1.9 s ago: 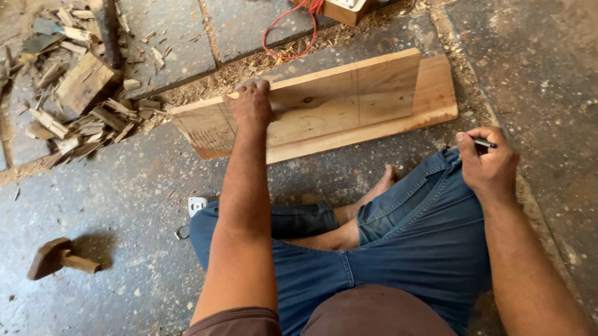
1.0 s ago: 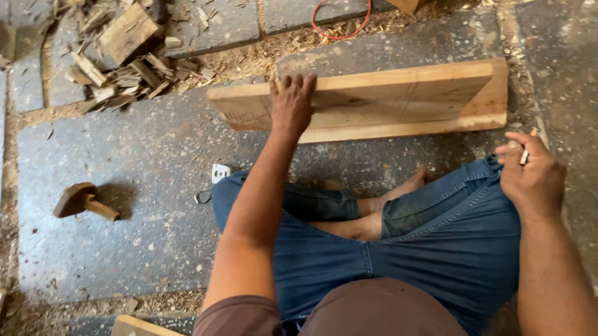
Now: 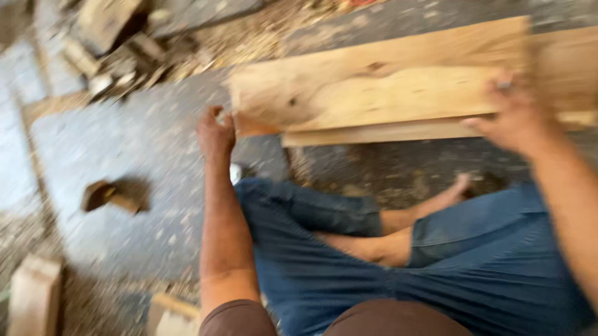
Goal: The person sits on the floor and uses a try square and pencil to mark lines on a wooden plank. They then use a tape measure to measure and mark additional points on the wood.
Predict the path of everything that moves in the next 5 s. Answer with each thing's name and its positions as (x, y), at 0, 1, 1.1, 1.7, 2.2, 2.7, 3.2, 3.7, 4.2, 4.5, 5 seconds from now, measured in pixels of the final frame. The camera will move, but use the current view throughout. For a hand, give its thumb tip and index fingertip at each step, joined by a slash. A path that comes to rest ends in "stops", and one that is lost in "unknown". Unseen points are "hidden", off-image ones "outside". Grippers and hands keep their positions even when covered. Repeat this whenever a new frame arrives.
pale wooden plank with knots and pencil lines: (378, 82) (367, 87) (367, 87) (367, 87) (367, 87) (367, 87) (368, 97) (402, 91) (407, 101) (407, 92) (407, 92)
short pencil: (504, 85) (411, 174) (428, 147) (434, 20) (438, 18) hidden hidden hidden outside (529, 133) (518, 134)
white and blue tape measure: (235, 173) (386, 194) (381, 185) (398, 176) (394, 172) (359, 158) (248, 139) (266, 150) hidden hidden hidden
left hand: (231, 113)/(221, 109) (390, 196)/(378, 158) (385, 188)/(381, 157) (397, 153)/(399, 152) (392, 149)/(395, 149) (344, 125)/(356, 124) (235, 119)/(219, 113) (267, 124)/(265, 126) (260, 154)/(257, 150) (255, 153)/(253, 145) (265, 157)/(256, 149)
right hand: (472, 126)/(493, 85) (398, 189)/(384, 166) (420, 160)/(416, 156) (420, 43)/(410, 26) (424, 39)/(420, 16) (483, 27)/outside (519, 111)/(548, 101) (580, 98)/(595, 100) outside (519, 142)/(517, 119) (494, 138)/(496, 138)

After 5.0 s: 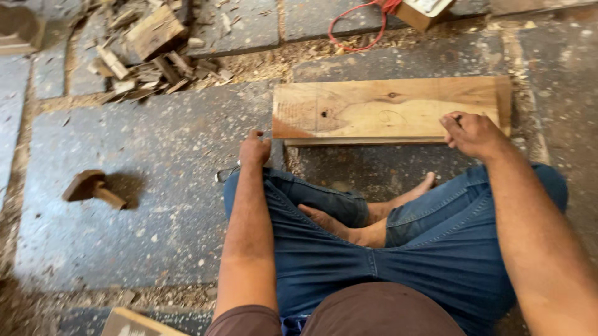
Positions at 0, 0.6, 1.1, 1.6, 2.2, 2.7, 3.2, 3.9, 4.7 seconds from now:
short pencil: (456, 119) (473, 119) (471, 138) (339, 164) (148, 157) (152, 158) (149, 163) (242, 118) (258, 82)
wide chisel with wooden handle: hidden hidden hidden hidden hidden hidden outside (332, 174) (301, 177)
left hand: (266, 139)/(258, 133) (270, 141)/(263, 135) (276, 136)/(275, 133) (330, 160)/(338, 152) (144, 154)/(142, 156) (153, 157)/(147, 157) (148, 166)/(144, 167) (236, 130)/(237, 121) (257, 98)/(255, 89)
right hand: (442, 120)/(442, 125) (465, 116)/(454, 114) (481, 141)/(472, 137) (347, 168)/(342, 167) (209, 49)/(211, 42) unknown

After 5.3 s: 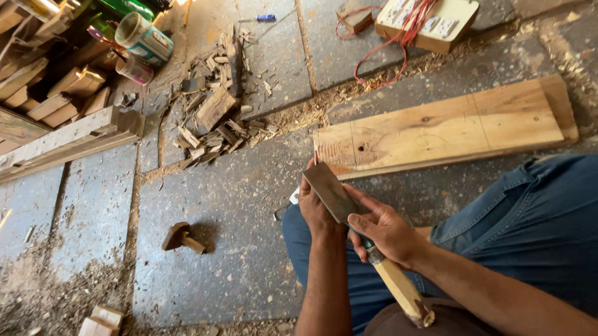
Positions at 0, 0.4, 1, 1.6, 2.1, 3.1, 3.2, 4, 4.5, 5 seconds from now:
short pencil: (315, 160) (323, 165) (324, 167) (330, 169) (337, 175) (331, 170) (332, 173) (329, 169) (326, 171) (323, 174)
wide chisel with wooden handle: (366, 241) (390, 216) (389, 228) (397, 226) (408, 221) (399, 226) (410, 226) (396, 247) (389, 244) (390, 254)
left hand: (317, 174)/(316, 163) (325, 181)/(326, 172) (324, 184)/(328, 175) (328, 185)/(332, 177) (333, 184)/(338, 177) (326, 183)/(331, 173) (327, 183)/(331, 172) (325, 185)/(328, 172) (329, 190)/(328, 176) (323, 188)/(325, 173)
right hand: (355, 222)/(346, 192) (380, 186)/(373, 154) (374, 202)/(369, 163) (381, 204)/(375, 163) (386, 202)/(382, 162) (384, 215)/(376, 174) (387, 210)/(382, 166) (381, 233)/(369, 189) (376, 225)/(369, 180) (372, 247)/(361, 204)

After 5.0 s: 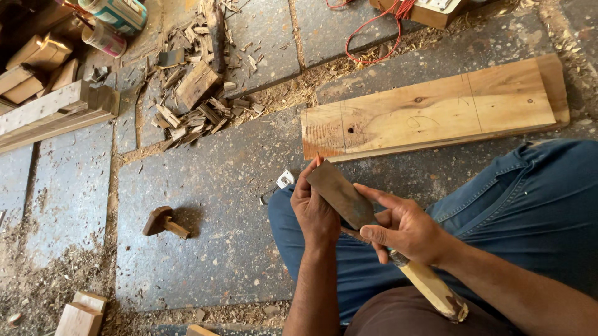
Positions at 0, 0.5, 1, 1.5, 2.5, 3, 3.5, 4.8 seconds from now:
pale wooden plank with knots and pencil lines: (424, 112) (424, 112) (424, 112) (424, 112) (424, 112) (424, 112) (424, 112) (436, 139)
short pencil: (319, 160) (321, 158) (332, 164) (324, 162) hidden hidden (408, 219) (480, 113)
wide chisel with wooden handle: (383, 241) (390, 239) (396, 210) (391, 212) outside hidden hidden hidden
left hand: (318, 173)/(320, 159) (320, 175)/(324, 161) (328, 175)/(332, 163) (322, 175)/(325, 162) (340, 161)/(333, 144) (336, 194)/(340, 191) (387, 213)/(390, 214) (285, 161)/(306, 163)
right hand: (366, 234)/(356, 191) (373, 222)/(364, 176) (374, 206)/(374, 157) (373, 209)/(373, 163) outside outside (543, 220)/(568, 197) (457, 151)/(453, 107)

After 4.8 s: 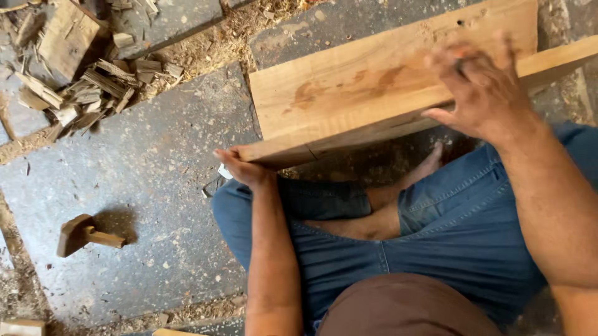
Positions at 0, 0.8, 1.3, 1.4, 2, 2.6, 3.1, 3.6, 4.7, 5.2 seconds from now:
pale wooden plank with knots and pencil lines: (406, 117) (423, 139) stops
brown wooden plank with dark stains: (383, 67) (383, 67) (396, 69) (396, 84) (438, 49) (425, 66) (389, 33) (370, 38) (371, 40) (382, 42)
short pencil: (460, 65) (504, 46) outside (568, 3) hidden hidden outside (327, 79) (307, 89) (417, 88)
left hand: (209, 155)/(238, 148) (244, 98)/(245, 106) (250, 76)/(245, 93) (251, 78)/(249, 96) (266, 108)/(253, 100) (273, 142)/(263, 120) (252, 77)/(255, 80) (248, 79)/(260, 88) (245, 76)/(258, 86) (233, 93)/(248, 86)
right hand: (427, 117)/(425, 60) (468, 75)/(469, 69) outside outside outside outside outside (322, 87)/(318, 78) (297, 87)/(300, 85) (419, 103)/(411, 92)

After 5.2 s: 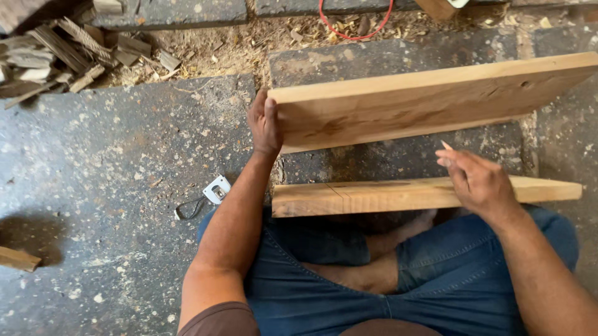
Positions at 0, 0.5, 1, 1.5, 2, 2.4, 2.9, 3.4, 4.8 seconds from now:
pale wooden plank with knots and pencil lines: (420, 195) (433, 174) (419, 169) (412, 170) (415, 165) (414, 165) (402, 161) (396, 153) (400, 154)
brown wooden plank with dark stains: (425, 101) (451, 107) (452, 112) stops
short pencil: (448, 149) (457, 152) (439, 153) (432, 154) (440, 137) (435, 134) (430, 130) (418, 131) hidden
left hand: (270, 101)/(279, 98) (294, 105)/(291, 106) (295, 107)/(284, 103) (275, 161)/(271, 144) (301, 175)/(280, 151) (304, 164)/(278, 147) (299, 157)/(279, 153) (291, 159)/(271, 145) (249, 166)/(223, 154)
right hand: (448, 163)/(441, 152) (441, 174)/(447, 159) (420, 191)/(432, 158) (417, 185)/(429, 162) (414, 171)/(431, 140) (413, 164)/(427, 142) (407, 148)/(422, 131) (402, 161)/(414, 134) (450, 112)/(463, 114)

